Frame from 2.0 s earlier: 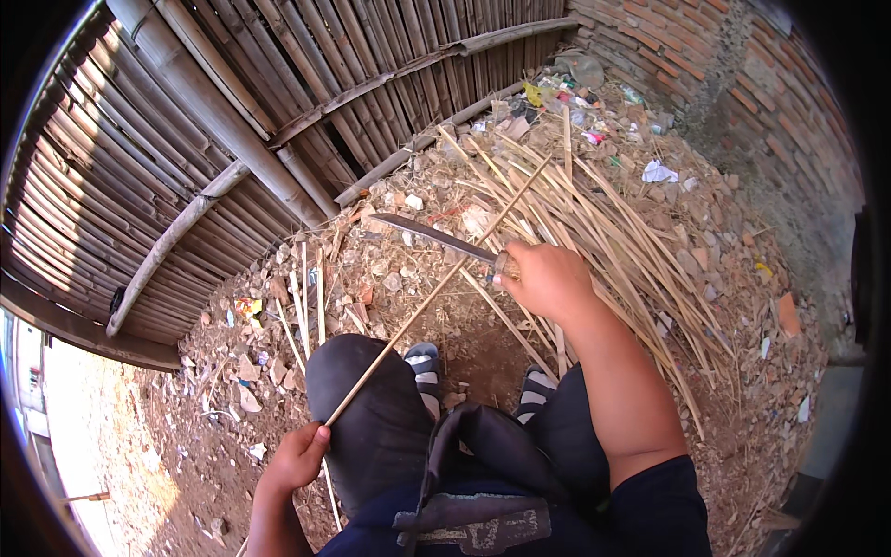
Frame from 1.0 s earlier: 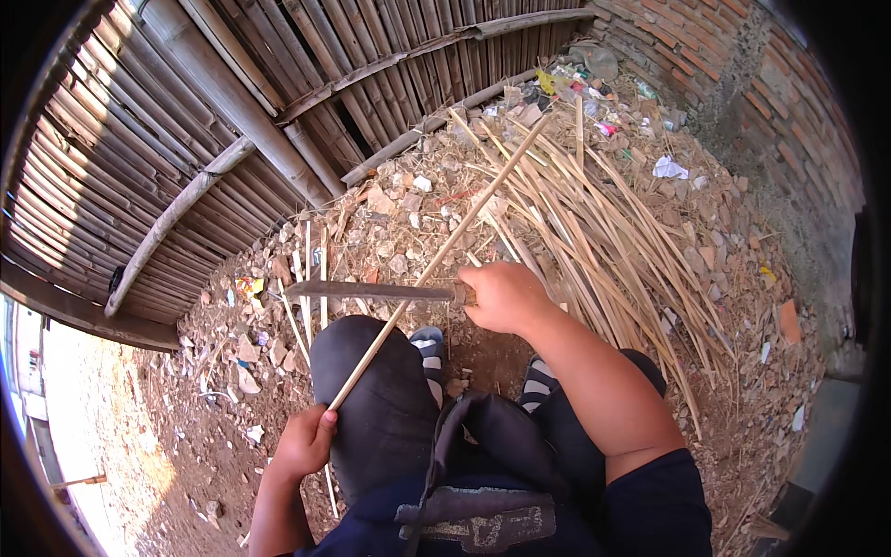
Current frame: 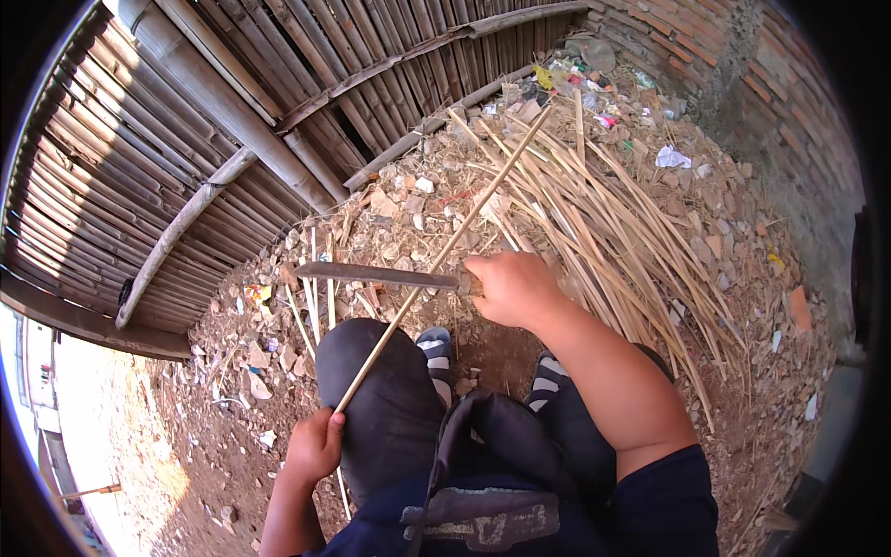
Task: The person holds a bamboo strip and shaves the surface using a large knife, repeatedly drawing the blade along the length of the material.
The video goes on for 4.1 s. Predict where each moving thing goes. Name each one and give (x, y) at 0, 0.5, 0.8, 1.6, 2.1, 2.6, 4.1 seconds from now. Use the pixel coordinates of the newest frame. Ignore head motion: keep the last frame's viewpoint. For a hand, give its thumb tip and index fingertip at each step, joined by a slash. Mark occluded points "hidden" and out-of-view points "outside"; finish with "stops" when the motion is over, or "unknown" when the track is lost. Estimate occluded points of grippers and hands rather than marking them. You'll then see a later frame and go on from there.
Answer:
large knife with wooden handle: (394, 276) (444, 209) (400, 271) (400, 270) (464, 205) (419, 245) (433, 233)
long thin bamboo strip: (412, 297) (404, 295) (409, 298) (415, 293) (412, 300) (406, 294) (404, 314)
right hand: (485, 291)/(482, 267) (497, 260)/(503, 240) (494, 279)/(493, 262) (484, 289)/(482, 270) (503, 267)/(506, 252) (496, 275)/(500, 253) (496, 278)/(500, 262)

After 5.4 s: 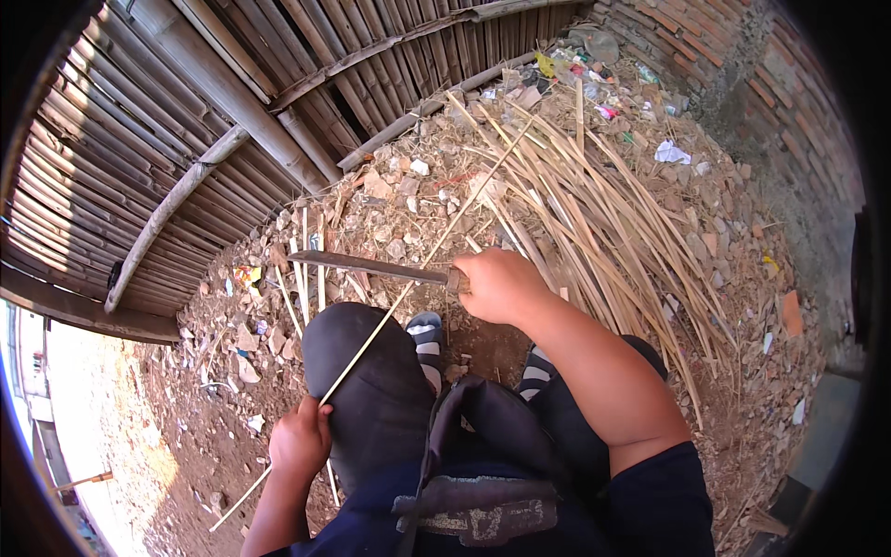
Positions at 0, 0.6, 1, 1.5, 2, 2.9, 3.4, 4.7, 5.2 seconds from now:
large knife with wooden handle: (381, 269) (398, 243) (421, 215) (392, 275) (399, 242) (385, 268) (417, 235) (388, 259) (390, 269)
long thin bamboo strip: (391, 311) (389, 310) (388, 312) (395, 317) (393, 309) (394, 309) (391, 314) (396, 309) (405, 296)
right hand: (465, 293)/(466, 278) (478, 281)/(474, 258) (500, 262)/(496, 248) (483, 290)/(476, 275) (476, 278)/(475, 252) (478, 287)/(473, 265) (488, 276)/(489, 256) (474, 281)/(471, 259) (485, 273)/(491, 253)

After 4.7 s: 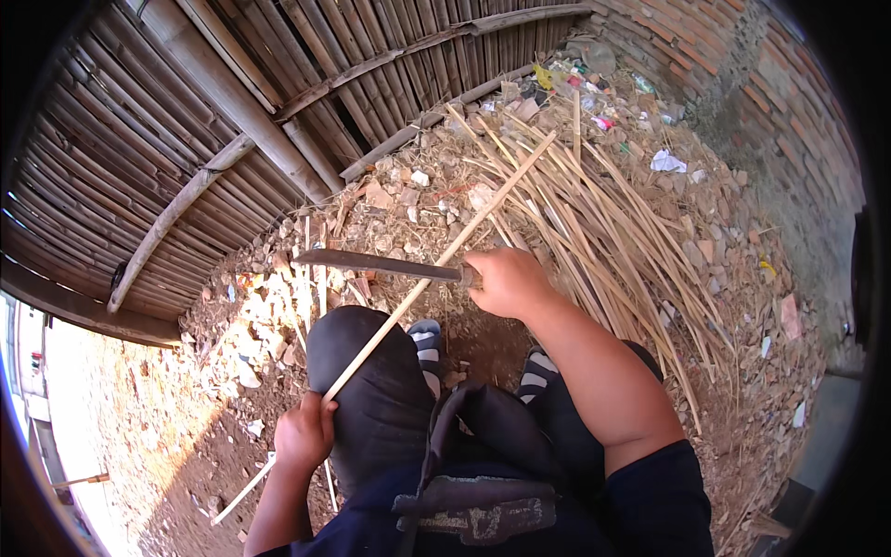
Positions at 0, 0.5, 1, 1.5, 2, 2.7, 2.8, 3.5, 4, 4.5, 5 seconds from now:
large knife with wooden handle: (391, 265) (394, 274) (401, 260) (395, 272) (392, 288) (394, 248) (377, 285) (371, 281) (391, 262) (398, 253) (398, 254)
long thin bamboo strip: (398, 313) (408, 301) (396, 291) (395, 288) (401, 300) (401, 293) (396, 298) (402, 297) (410, 283) (411, 281) (420, 287)
left hand: (331, 404)/(316, 407) (331, 401)/(317, 404) (330, 401)/(314, 410) (330, 409)/(317, 409) (328, 410)/(322, 420) (325, 402)/(326, 421) (328, 404)/(327, 421) (329, 405)/(324, 417) (325, 400)/(324, 419) (319, 397)/(322, 423) (305, 429)/(310, 450)
right hand: (475, 287)/(472, 266) (485, 279)/(491, 260) (483, 281)/(487, 263) (476, 289)/(480, 272) (472, 298)/(473, 281) (474, 284)/(471, 264) (468, 300)/(464, 280) (464, 296)/(460, 278) (477, 287)/(475, 271) stops

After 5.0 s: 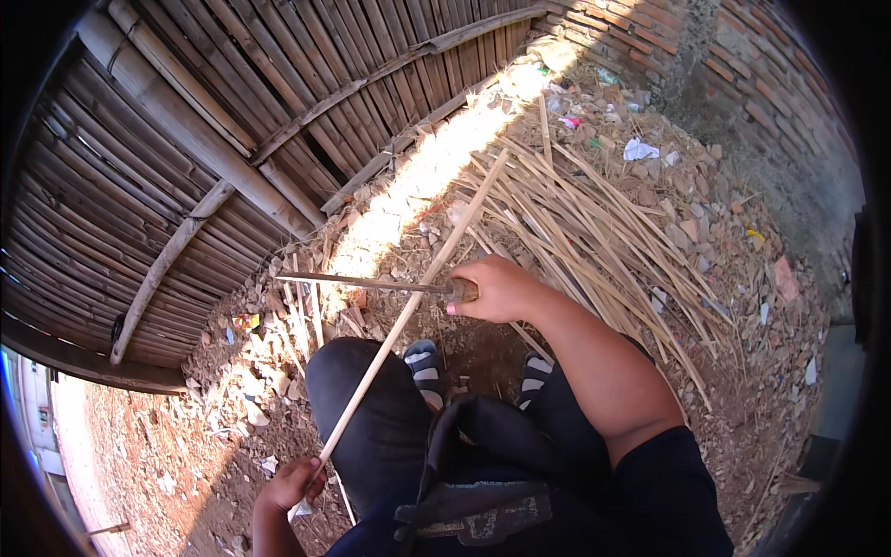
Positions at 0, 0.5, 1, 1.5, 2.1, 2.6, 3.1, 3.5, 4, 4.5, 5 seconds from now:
large knife with wooden handle: (379, 284) (379, 264) (399, 197) (391, 216) (377, 283) (383, 302) (403, 250) (425, 226) (403, 242) (368, 297) (383, 296)
long thin bamboo strip: (406, 312) (409, 304) (418, 296) (400, 318) (370, 326) (384, 340) (382, 343) (383, 347) (381, 344) stops
left hand: (316, 461)/(323, 480) (314, 459)/(321, 476) (311, 461)/(319, 474) (332, 448)/(321, 456) (324, 441)/(321, 455) (332, 449)/(323, 462) (332, 443)/(325, 454) (329, 442)/(324, 454) (329, 443)/(321, 457) stops
right hand: (451, 313)/(453, 283) (455, 310)/(450, 276) (459, 285)/(454, 267) (464, 274)/(469, 251) (462, 300)/(462, 280) (472, 300)/(468, 283) (465, 287)/(466, 271) (480, 268)/(480, 252) (468, 280)/(468, 258) (450, 307)/(451, 281) (467, 302)/(464, 287)

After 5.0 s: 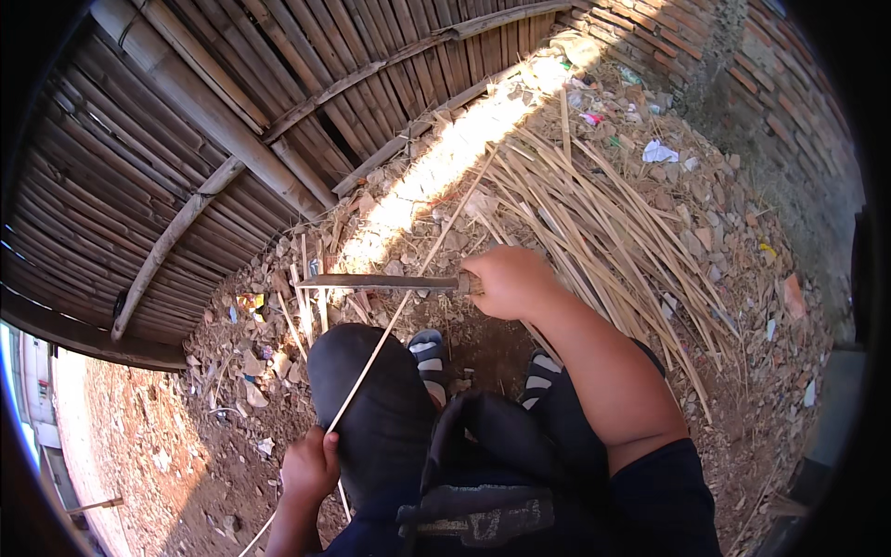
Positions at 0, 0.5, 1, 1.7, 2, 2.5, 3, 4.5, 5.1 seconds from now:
large knife with wooden handle: (394, 283) (404, 274) (399, 255) (406, 245) (395, 251) (394, 254) (391, 266) (378, 318) (446, 202)
left hand: (334, 435)/(323, 447) (335, 430)/(325, 444) (330, 430)/(325, 442) (333, 430)/(326, 443) (333, 428)/(325, 441) (333, 435)/(323, 446) (334, 434)/(326, 446) (329, 421)/(327, 443) (328, 418)/(331, 442)
right hand: (480, 296)/(478, 280) (485, 299)/(480, 281) (488, 285)/(485, 268) (490, 284)/(491, 259) (472, 295)/(468, 277) (480, 279)/(483, 258) (465, 301)/(470, 274) (460, 313)/(460, 292) (481, 259)/(492, 251)

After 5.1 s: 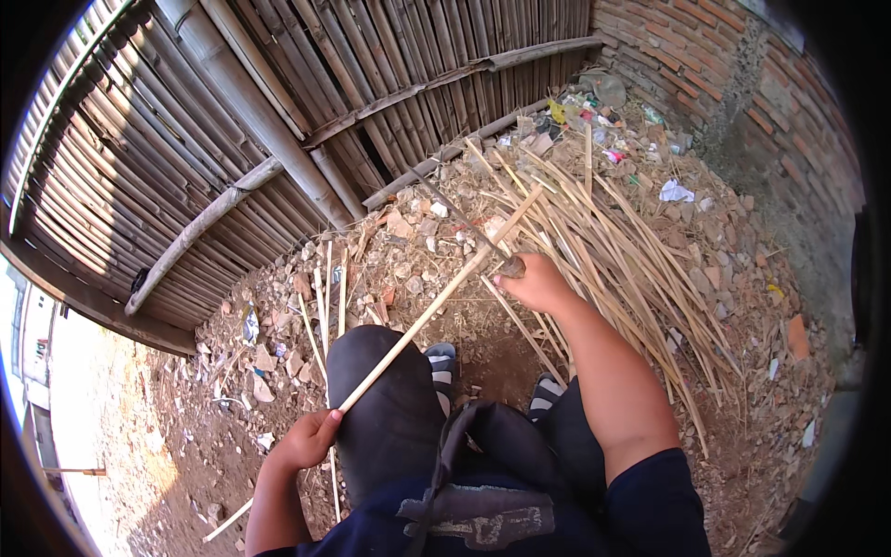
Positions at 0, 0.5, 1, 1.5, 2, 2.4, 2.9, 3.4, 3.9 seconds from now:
large knife with wooden handle: (468, 223) (405, 315) (408, 306) (419, 277) (419, 283) (426, 277) (437, 262) (448, 256) (445, 255)
left hand: (338, 413)/(336, 437) (347, 430)/(336, 439) (353, 428)/(340, 438) stops
right hand: (496, 278)/(507, 271) (478, 331)/(479, 308) (475, 327)/(483, 310) (482, 316)/(487, 304) (486, 318)/(482, 302) (494, 310)/(495, 297) (495, 309)/(494, 292) (503, 304)/(507, 294) (502, 300)/(505, 294)

